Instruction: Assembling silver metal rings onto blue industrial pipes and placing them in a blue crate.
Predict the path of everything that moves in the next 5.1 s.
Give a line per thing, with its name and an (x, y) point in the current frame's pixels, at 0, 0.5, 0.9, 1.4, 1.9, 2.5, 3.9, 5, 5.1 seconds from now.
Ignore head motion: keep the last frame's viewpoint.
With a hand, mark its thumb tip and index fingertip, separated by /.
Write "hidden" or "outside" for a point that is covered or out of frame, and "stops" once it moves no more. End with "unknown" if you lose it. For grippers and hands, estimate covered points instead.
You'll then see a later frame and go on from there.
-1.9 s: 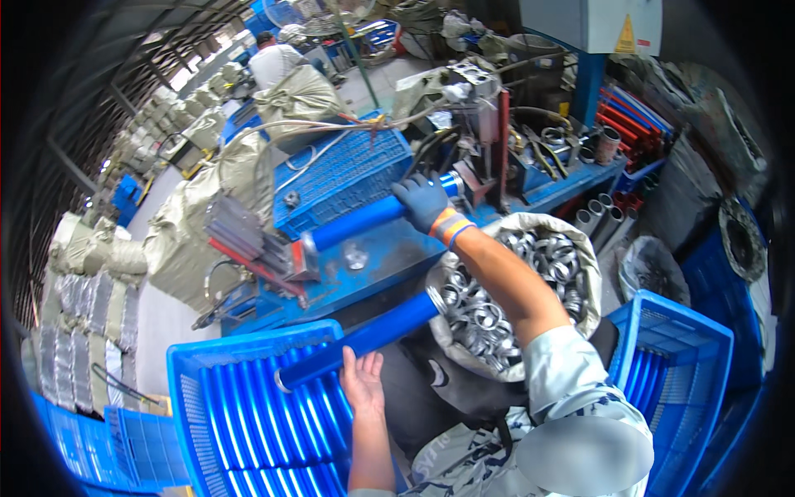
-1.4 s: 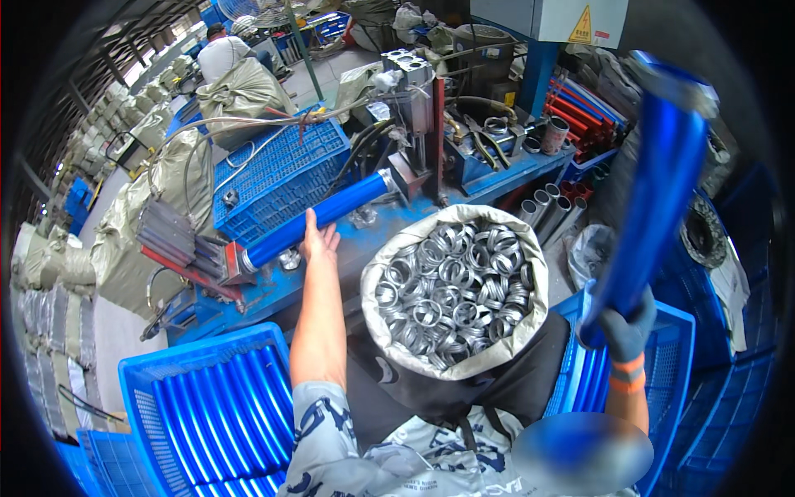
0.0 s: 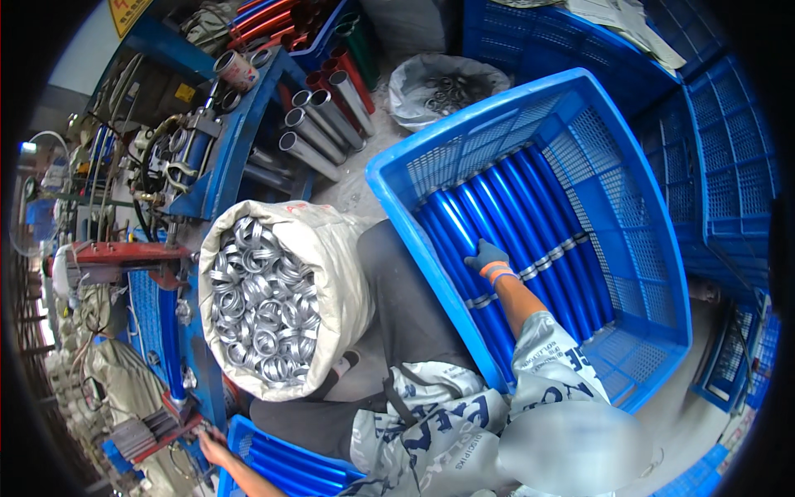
blue pipe: (168, 338) (168, 338) (168, 338) (168, 338) (168, 338) (168, 338) (168, 338) (164, 349) (136, 382)
blue pipe: hidden hidden (285, 478) (264, 486) (220, 453) (235, 458) (214, 463) (199, 452) (197, 443)
silver metal ring: hidden hidden hidden hidden (224, 400) (227, 423) outside outside (197, 495)
silver metal ring: hidden hidden hidden hidden hidden hidden (264, 373) (186, 406) (187, 394)
left hand: (201, 426)/(205, 424) (293, 486)/outside (309, 463)/(303, 479) (288, 470)/(286, 478) (262, 453)/(237, 442) (271, 457)/(247, 439) (240, 456)/(236, 436) (220, 444)/(222, 427) (216, 430)/(219, 417)
right hand: (470, 262)/(485, 248) (423, 185)/(417, 167) (289, 361)/(256, 334) (304, 360)/(289, 344) (267, 355)/(273, 353) (278, 389)/(254, 351) (261, 387)/(260, 385) (166, 329)/(152, 323) (151, 357)/(131, 344)

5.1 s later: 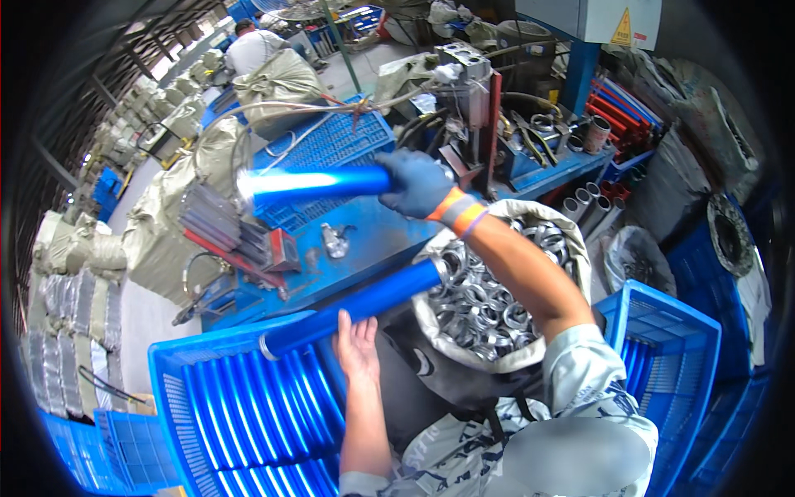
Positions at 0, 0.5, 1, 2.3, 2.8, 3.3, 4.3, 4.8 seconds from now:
blue pipe: (338, 183) (703, 260) (612, 381) hidden hidden hidden hidden hidden
blue pipe: (355, 308) (374, 202) (340, 195) (377, 200) stops
blue pipe: hidden hidden hidden (309, 381) (283, 367) (431, 341) (404, 345) (391, 342)
silver metal ring: (266, 347) (298, 237) (274, 240) (310, 236) stops
silver metal ring: (440, 270) (447, 172) (409, 160) (448, 173) stops
silver metal ring: hidden hidden hidden hidden hidden (533, 314) (439, 295) (287, 366)
left hand: (346, 310)/(351, 302) (368, 194)/(374, 205) (333, 209)/(346, 218) (327, 392)/(304, 394) (315, 373)/(289, 376) (399, 371)/(399, 335) (401, 380)/(385, 349) (365, 350)/(370, 331)
right hand: (395, 194)/(390, 160) (678, 334)/(687, 303) (604, 410)/(621, 402) (507, 332)/(505, 301) (537, 334)/(522, 311) (551, 310)/(532, 287) (488, 302)/(487, 293) (504, 320)/(494, 295)

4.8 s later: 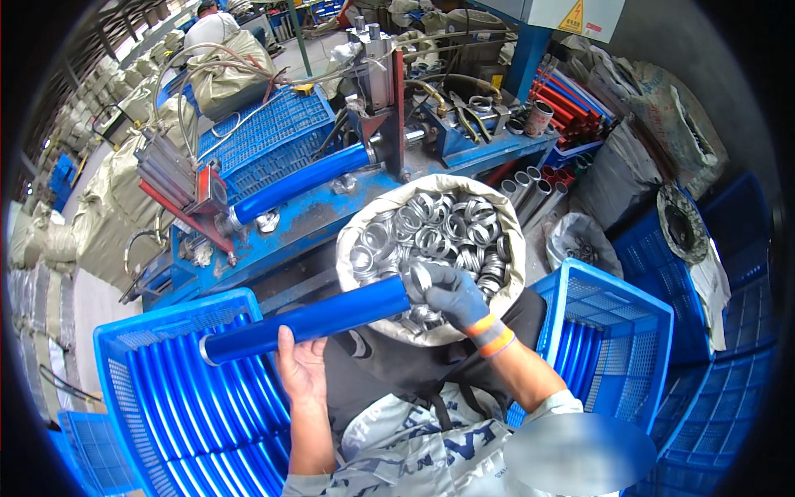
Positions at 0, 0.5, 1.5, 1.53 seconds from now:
blue pipe: (302, 179) (302, 179) (442, 68) (505, 89)
blue pipe: (308, 322) (292, 317) (297, 231) (306, 214)
silver metal ring: (206, 350) (199, 351) (203, 265) (211, 250)
silver metal ring: (417, 283) (385, 275) (392, 197) (399, 183)
left hand: (282, 330)/(288, 312) (275, 325)/(282, 309) (284, 241)/(289, 235) (286, 222)/(289, 217)
right hand: (424, 293)/(412, 269) (398, 294)/(387, 252) (434, 180)/(450, 126) (466, 195)/(485, 144)

